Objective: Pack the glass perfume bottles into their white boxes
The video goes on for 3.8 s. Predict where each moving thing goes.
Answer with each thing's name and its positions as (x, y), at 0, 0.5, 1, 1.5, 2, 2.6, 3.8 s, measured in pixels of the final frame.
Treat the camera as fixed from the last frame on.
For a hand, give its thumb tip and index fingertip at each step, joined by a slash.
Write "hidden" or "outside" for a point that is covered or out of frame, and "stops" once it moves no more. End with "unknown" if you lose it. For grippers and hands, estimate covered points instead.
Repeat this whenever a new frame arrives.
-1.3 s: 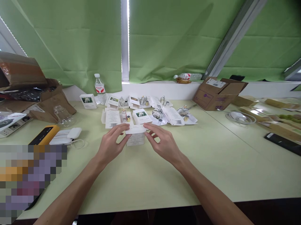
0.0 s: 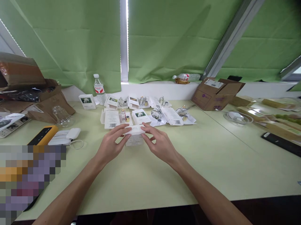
right hand: (145, 136)/(141, 129) (145, 135)/(139, 126) (144, 135)/(140, 128) (145, 134)/(140, 127) (146, 134)/(141, 127) (146, 134)/(141, 129) (135, 150)/(140, 123)

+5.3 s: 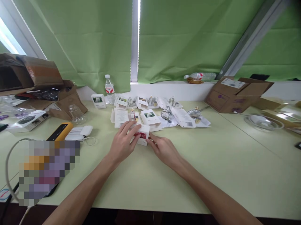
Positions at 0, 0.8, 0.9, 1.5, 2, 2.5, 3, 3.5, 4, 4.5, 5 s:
white box with red flower picture: (142, 134) (128, 133) (128, 132) (119, 131) (103, 127) (99, 114) (97, 104) (98, 102) (99, 100) (98, 103) (98, 103)
left hand: (138, 135)/(142, 126) (131, 133)/(131, 123) (131, 133)/(133, 123) (124, 135)/(125, 123) (106, 132)/(107, 119) (105, 119)/(101, 107) (104, 109)/(100, 100) (104, 106)/(99, 98) (108, 102)/(98, 95) (139, 124)/(137, 117) (143, 137)/(141, 137)
right hand: (149, 140)/(146, 136) (147, 144)/(142, 139) (147, 145)/(142, 140) (152, 141)/(146, 138) (153, 143)/(148, 142) (150, 148)/(145, 148) (150, 148)/(144, 149) (147, 151)/(143, 155) (148, 147)/(147, 151) (154, 140)/(155, 147) (160, 136)/(160, 143)

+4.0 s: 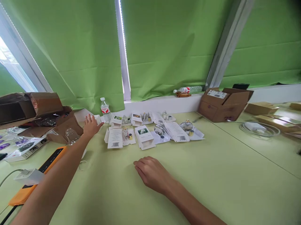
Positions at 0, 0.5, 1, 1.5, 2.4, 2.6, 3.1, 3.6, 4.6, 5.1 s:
white box with yellow flower picture: (176, 132) (176, 132) (176, 132) (176, 132) (176, 132) (175, 132) (181, 140) (189, 161) (180, 179) (153, 177)
round glass perfume bottle: (187, 126) (187, 126) (187, 126) (187, 126) (187, 126) (187, 127) (196, 134) (208, 153) (204, 174) (174, 169)
white paper box liner: (195, 134) (195, 134) (195, 134) (195, 134) (195, 134) (195, 136) (206, 145) (223, 174) (221, 204) (186, 195)
small gold perfume cap: (190, 133) (190, 133) (190, 133) (190, 133) (190, 133) (190, 134) (200, 141) (217, 166) (212, 190) (179, 184)
left hand: (103, 122)/(93, 116) (125, 145)/(123, 138) (134, 157)/(133, 156) (133, 158)/(133, 151) (133, 160)/(134, 155) (133, 161)/(134, 156) (132, 162)/(135, 158) (132, 163)/(135, 157) (133, 163)/(134, 157) (132, 160)/(133, 156)
right hand: (139, 167)/(139, 172) (144, 160)/(147, 167) (150, 154)/(151, 162) (168, 142)/(168, 147) (186, 148)/(190, 146) (186, 148)/(190, 146) (199, 156)/(202, 157) (221, 190)/(216, 182) outside/(204, 201) (183, 219)/(173, 198)

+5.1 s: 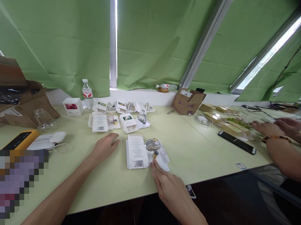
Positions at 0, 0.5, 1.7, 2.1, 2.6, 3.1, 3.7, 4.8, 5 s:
white box with yellow flower picture: (136, 151) (126, 149) (125, 150) (125, 151) (125, 151) (124, 153) (125, 152) (126, 139) (124, 134)
round glass perfume bottle: (152, 145) (141, 141) (143, 133) (146, 131) (145, 130) (149, 130) stops
white paper box liner: (159, 159) (147, 152) (144, 150) stops
small gold perfume cap: (155, 154) (143, 149) hidden hidden hidden hidden hidden (156, 136) (156, 136)
left hand: (118, 141)/(119, 138) (119, 136)/(117, 135) (124, 146)/(121, 138) (125, 147)/(122, 137) (126, 146)/(122, 137) (126, 148)/(123, 140) (123, 143)/(120, 139) (117, 132)/(113, 140) (140, 156)/(140, 154)
right hand: (156, 175)/(150, 164) (144, 165)/(141, 160) (141, 138)/(145, 132) (145, 134)/(148, 131) (143, 134)/(147, 129) (148, 134)/(151, 127) (153, 127)/(154, 123) (130, 130)/(133, 135) (130, 128)/(134, 131)

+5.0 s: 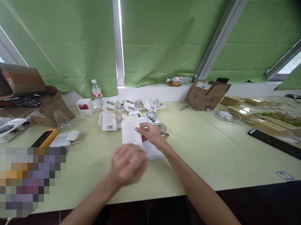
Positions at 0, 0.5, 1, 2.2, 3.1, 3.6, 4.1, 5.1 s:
left hand: (148, 158)/(147, 155) outside/(215, 194) (215, 187)/(212, 186) (145, 188)/(154, 192) (128, 128)/(127, 131) (128, 129)/(126, 130) (125, 126)/(129, 127) (130, 130)/(134, 127)
right hand: (137, 128)/(142, 130) (138, 127)/(140, 124) (139, 127)/(140, 122) (144, 122)/(141, 123) (138, 128)/(134, 127) (137, 129)/(133, 129) (137, 127)/(134, 125) (132, 133)/(129, 131)

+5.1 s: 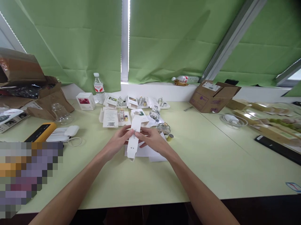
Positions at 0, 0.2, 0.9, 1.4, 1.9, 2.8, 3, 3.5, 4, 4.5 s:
white box with yellow flower picture: (134, 137) (136, 135) (133, 129) (136, 130) (134, 129) (136, 127) (136, 127) (134, 127) stops
left hand: (134, 129)/(137, 126) (130, 126)/(135, 125) (129, 125)/(126, 121) (130, 126)/(131, 123) (127, 125)/(130, 122) (133, 129)/(127, 114) (133, 128)/(131, 118) (129, 125)/(129, 118) stops
right hand: (137, 132)/(132, 130) (139, 128)/(132, 129) (140, 128)/(135, 130) (143, 125)/(138, 132) (142, 127)/(136, 130) (144, 126)/(145, 116) (144, 126)/(142, 117) (142, 132)/(138, 121) (141, 140)/(137, 122) (140, 138)/(137, 122)

